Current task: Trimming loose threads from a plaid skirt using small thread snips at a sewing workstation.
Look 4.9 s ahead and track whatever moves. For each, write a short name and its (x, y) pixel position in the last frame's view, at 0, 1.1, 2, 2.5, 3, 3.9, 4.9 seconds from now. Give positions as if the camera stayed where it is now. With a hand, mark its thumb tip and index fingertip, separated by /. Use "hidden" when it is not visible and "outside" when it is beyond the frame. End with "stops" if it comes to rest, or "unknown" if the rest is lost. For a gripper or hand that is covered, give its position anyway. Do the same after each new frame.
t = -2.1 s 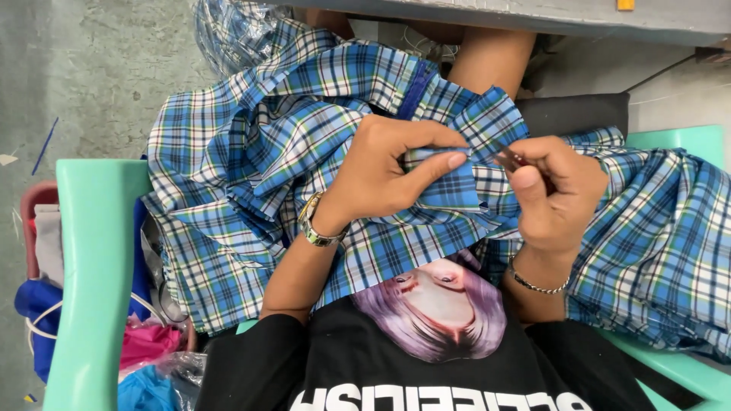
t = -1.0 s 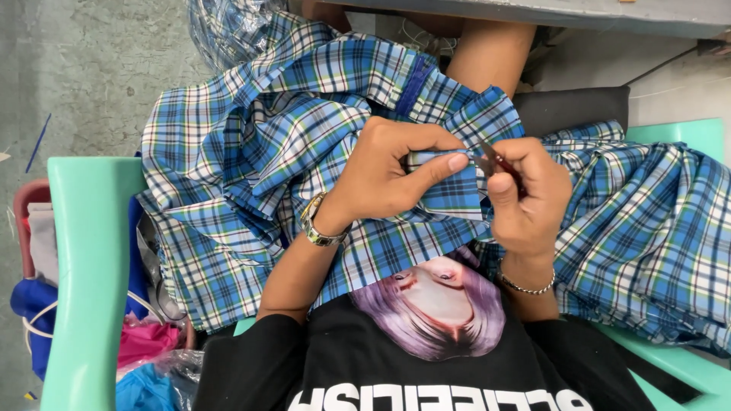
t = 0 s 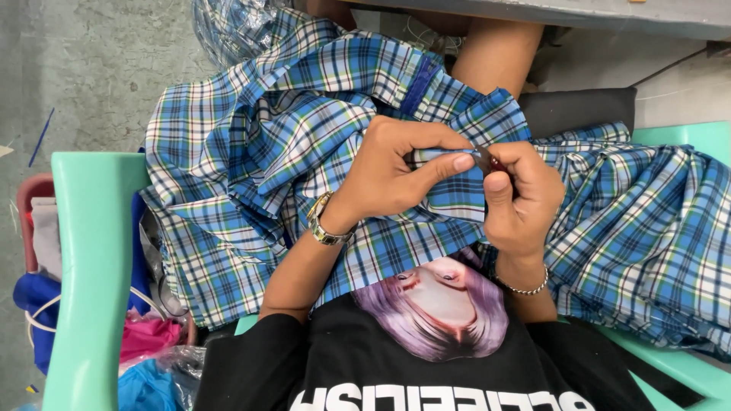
blue plaid skirt: (337, 151) (349, 166) (335, 176) (352, 143) (344, 170) (351, 183) (349, 158)
red thread snips: (493, 163) (542, 162) (451, 160) (524, 115) (489, 220) (550, 166) (390, 231)
left hand: (477, 150)/(486, 153) (228, 129)/(266, 105) (417, 55)/(357, 73) unknown
right hand: (498, 171)/(477, 167) (509, 145)/(546, 184) (363, 203)/(434, 156) (477, 97)/(477, 117) (452, 213)/(449, 177) (510, 161)/(521, 159) (397, 222)/(364, 207)

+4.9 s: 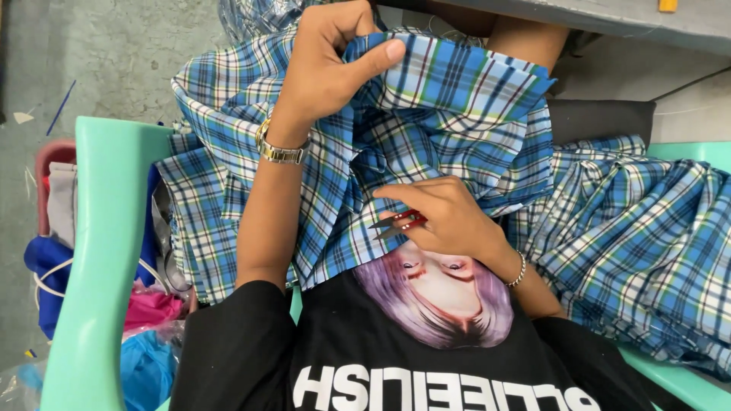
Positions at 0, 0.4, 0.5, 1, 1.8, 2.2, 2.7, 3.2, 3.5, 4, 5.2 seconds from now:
blue plaid skirt: (371, 143) (373, 143) (374, 142) (396, 118) (369, 117) (363, 122) (357, 124) (358, 123) (355, 125) stops
red thread snips: (402, 221) (502, 214) (539, 210) (532, 186) (536, 170) (529, 165) (512, 174) (496, 191) (488, 192) (503, 190) (494, 187)
left hand: (398, 49)/(353, 64) (394, 75)/(347, 88) (395, 81)/(350, 93) (393, 130)/(375, 124) (489, 157)/(483, 160) (492, 152)/(499, 149) (479, 167)/(492, 168) (466, 199)/(478, 204) (462, 202)/(472, 206) (467, 197)/(477, 203) (471, 192)/(465, 199)
right hand: (410, 214)/(379, 195) (468, 198)/(464, 185) (505, 189)/(506, 173) (488, 170)/(497, 164) (513, 175)/(512, 148) (517, 167)/(518, 160) (491, 177)/(501, 166) (476, 199)/(479, 186) (471, 200)/(473, 192) (486, 198)/(487, 186) (473, 192)/(482, 186)

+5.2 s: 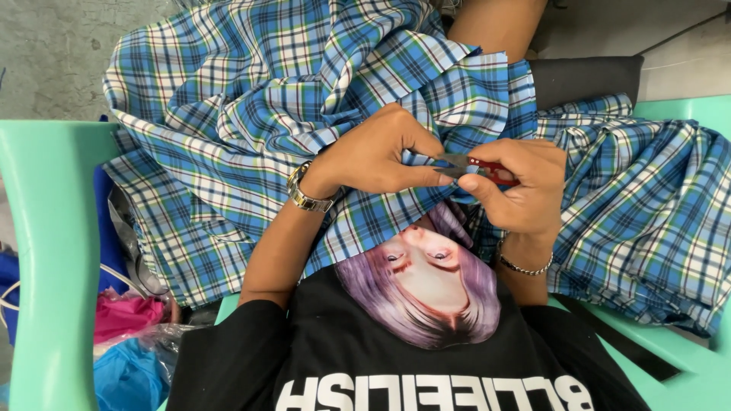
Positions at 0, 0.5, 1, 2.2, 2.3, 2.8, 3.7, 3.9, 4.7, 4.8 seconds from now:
left hand: (455, 176)/(449, 185) (456, 172)/(433, 186) (453, 169)/(447, 177) (461, 169)/(422, 170) stops

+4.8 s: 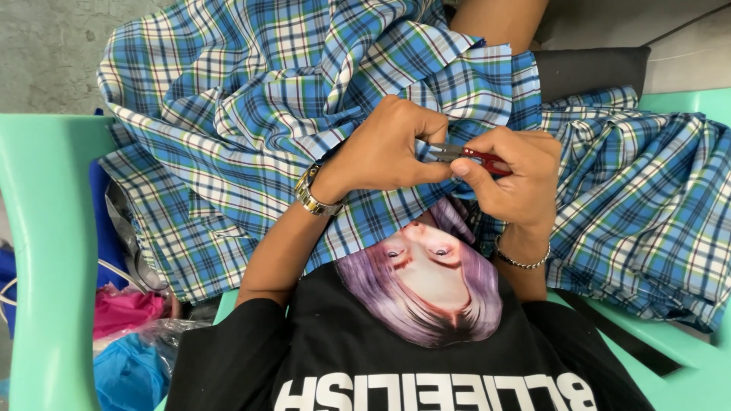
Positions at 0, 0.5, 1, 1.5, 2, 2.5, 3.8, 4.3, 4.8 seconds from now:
blue plaid skirt: (320, 112) (320, 112) (319, 111) (296, 97) (317, 109) (316, 110) (312, 106) (316, 110) (317, 112)
red thread snips: (472, 156) (472, 156) (480, 149) (489, 161) (501, 153) (485, 158) (482, 155) (497, 156) (486, 157)
left hand: (449, 159)/(421, 161) (447, 158)/(425, 161) (452, 159)/(425, 157) (428, 154)/(389, 140) (443, 147)/(447, 140) (450, 155)/(459, 146) (436, 144)/(439, 141) (445, 145)/(456, 137) (445, 149)/(457, 138)
right hand: (451, 159)/(463, 157) (452, 157)/(464, 156) (454, 161)/(468, 144) (487, 153)/(474, 155) (470, 159)/(486, 137) (460, 162)/(473, 140) (455, 144)/(465, 144) (477, 166)/(497, 141) (463, 160)/(484, 144)

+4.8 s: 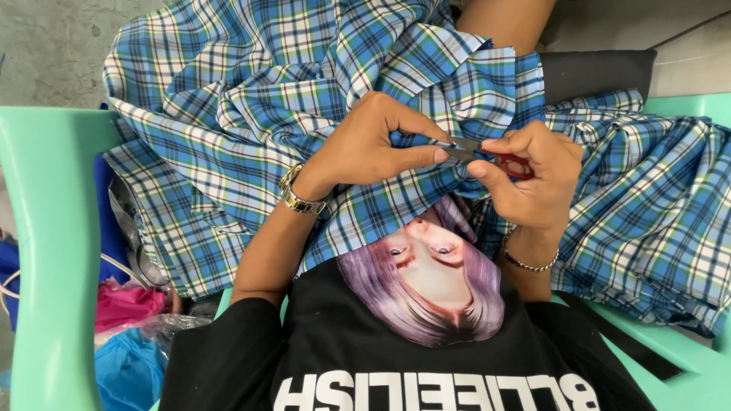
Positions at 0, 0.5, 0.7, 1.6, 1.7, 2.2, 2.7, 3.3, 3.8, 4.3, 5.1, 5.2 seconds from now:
blue plaid skirt: (322, 108) (322, 110) (322, 110) (337, 120) (336, 123) (330, 111) (341, 97) (343, 81) (350, 98) (336, 72) (336, 89) (334, 89)
red thread snips: (491, 156) (490, 157) (488, 157) (529, 136) (530, 129) (497, 192) (453, 169) (471, 177) (523, 234) (507, 196) (468, 124) (484, 129)
left hand: (450, 148)/(462, 137) (447, 149)/(459, 138) (448, 148)/(460, 137) (313, 75)/(316, 47) (256, 90)/(263, 73) (328, 179)/(284, 186) (327, 164)/(327, 152) (403, 180)/(442, 185) (399, 205)/(399, 201) (402, 159)/(419, 162) (422, 135)/(424, 137) (420, 137)/(423, 138)
right hand: (467, 159)/(489, 144) (466, 163)/(487, 148) (466, 160)/(487, 147) (508, 152)/(520, 102) (497, 134)/(516, 96) (485, 207)/(460, 203) (419, 167)/(408, 174) (418, 206)/(438, 156) (452, 188)/(470, 211) (451, 163)/(463, 190) (482, 123)/(450, 127) (472, 120)/(452, 129)

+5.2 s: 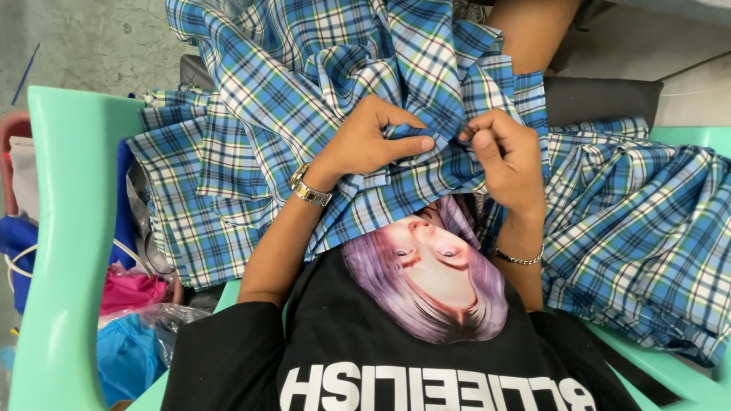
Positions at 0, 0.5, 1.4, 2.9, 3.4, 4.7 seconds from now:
red thread snips: (493, 139) (476, 145) (471, 146) (463, 152) (462, 153) (450, 153)
left hand: (433, 141)/(435, 143) (435, 143)/(437, 139) (434, 143)/(435, 140) (436, 154)/(435, 154) (433, 156)/(430, 156) (436, 158)/(427, 161)
right hand: (483, 129)/(463, 138) (454, 141)/(460, 144) (451, 142)/(457, 148) (440, 145)/(448, 154) (438, 147)/(447, 154) (427, 148)/(440, 154)

